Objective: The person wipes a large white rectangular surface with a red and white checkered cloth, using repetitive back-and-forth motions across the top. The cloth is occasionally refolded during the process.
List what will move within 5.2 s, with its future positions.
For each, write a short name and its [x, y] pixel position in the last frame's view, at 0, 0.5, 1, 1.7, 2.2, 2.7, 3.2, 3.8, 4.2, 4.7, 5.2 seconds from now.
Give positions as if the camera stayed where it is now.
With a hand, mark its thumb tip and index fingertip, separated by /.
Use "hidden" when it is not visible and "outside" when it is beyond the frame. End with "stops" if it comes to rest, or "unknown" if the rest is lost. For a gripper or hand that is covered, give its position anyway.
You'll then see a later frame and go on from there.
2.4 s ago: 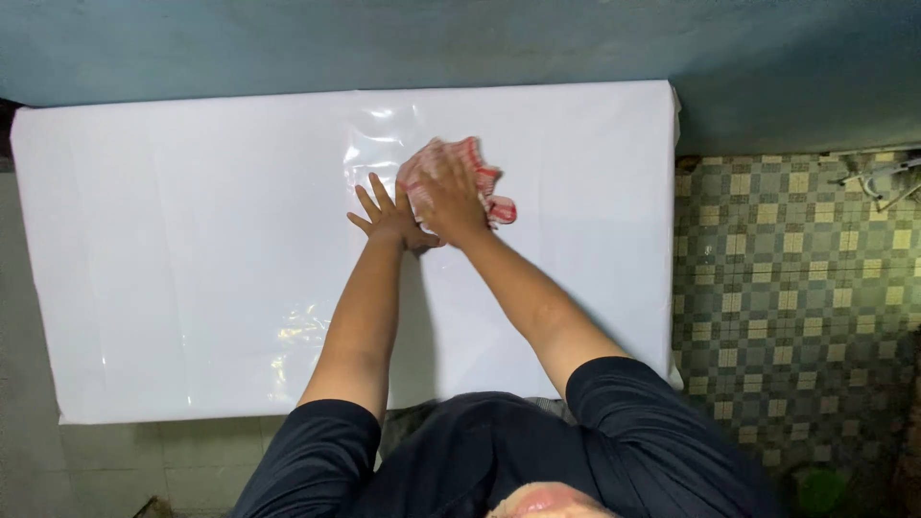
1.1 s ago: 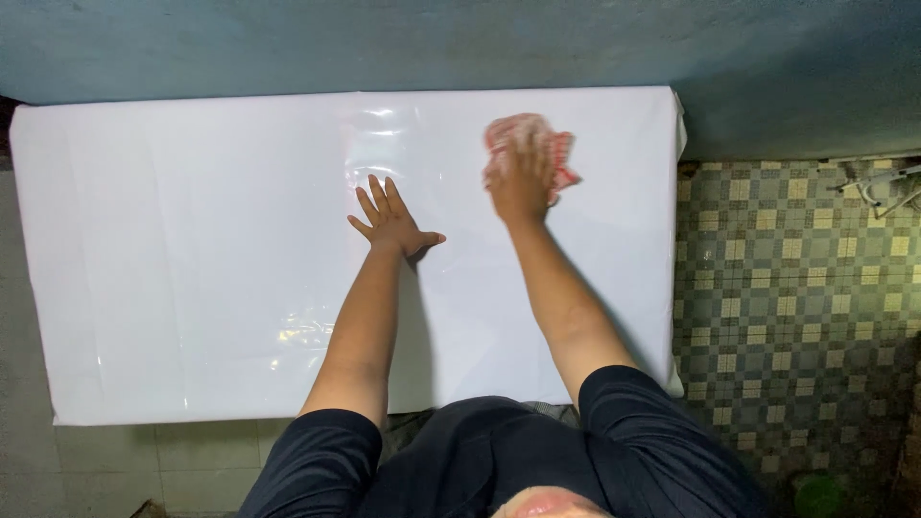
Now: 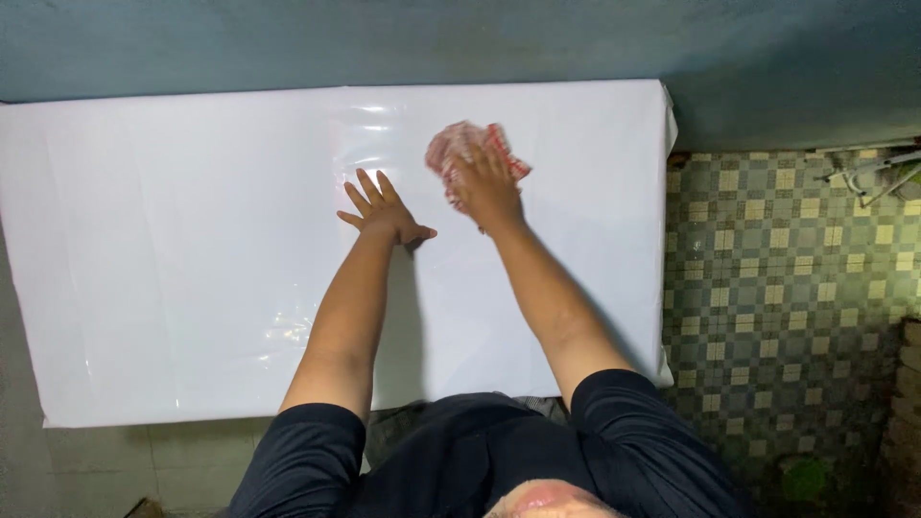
red and white checkered cloth: [473, 163] [542, 140] [532, 145] [460, 153] [479, 122] [544, 120] [391, 119] [496, 111] [434, 118] [502, 109] [507, 108]
left hand: [432, 241]/[381, 181] [435, 237]/[397, 159] [435, 234]/[396, 157] [436, 224]/[381, 156] stops
right hand: [456, 188]/[454, 158] [497, 149]/[523, 123] [503, 155]/[517, 123] [444, 176]/[443, 149] [454, 140]/[456, 113] [525, 134]/[535, 99] [384, 150]/[381, 125] [477, 130]/[481, 109] [438, 139]/[427, 120] [479, 133]/[485, 116] [504, 132]/[502, 107]

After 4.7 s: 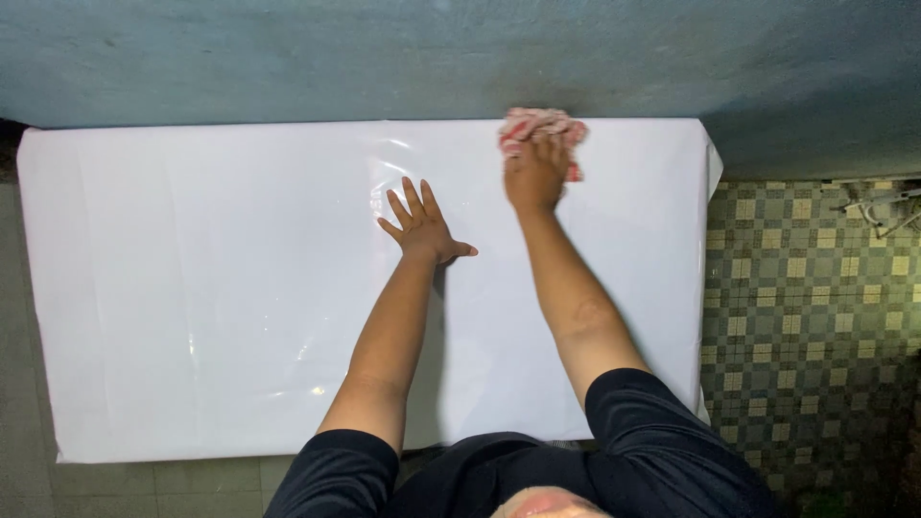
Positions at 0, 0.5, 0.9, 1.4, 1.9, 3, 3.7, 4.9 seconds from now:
red and white checkered cloth: [543, 138] [548, 138] [527, 140] [571, 143] [455, 171] [525, 183] [559, 221] [614, 208]
left hand: [474, 255]/[422, 187] [475, 256]/[423, 188] [476, 255]/[424, 186] [477, 256]/[425, 187] [471, 259]/[424, 192] [478, 263]/[428, 193] [448, 228]/[419, 200] [447, 277]/[429, 246]
right hand: [517, 161]/[524, 143] [544, 161]/[543, 136] [502, 165]/[510, 140] [560, 176]/[566, 146] [458, 206]/[452, 182] [526, 217]/[522, 192] [594, 217]/[595, 203] [594, 217]/[610, 196]

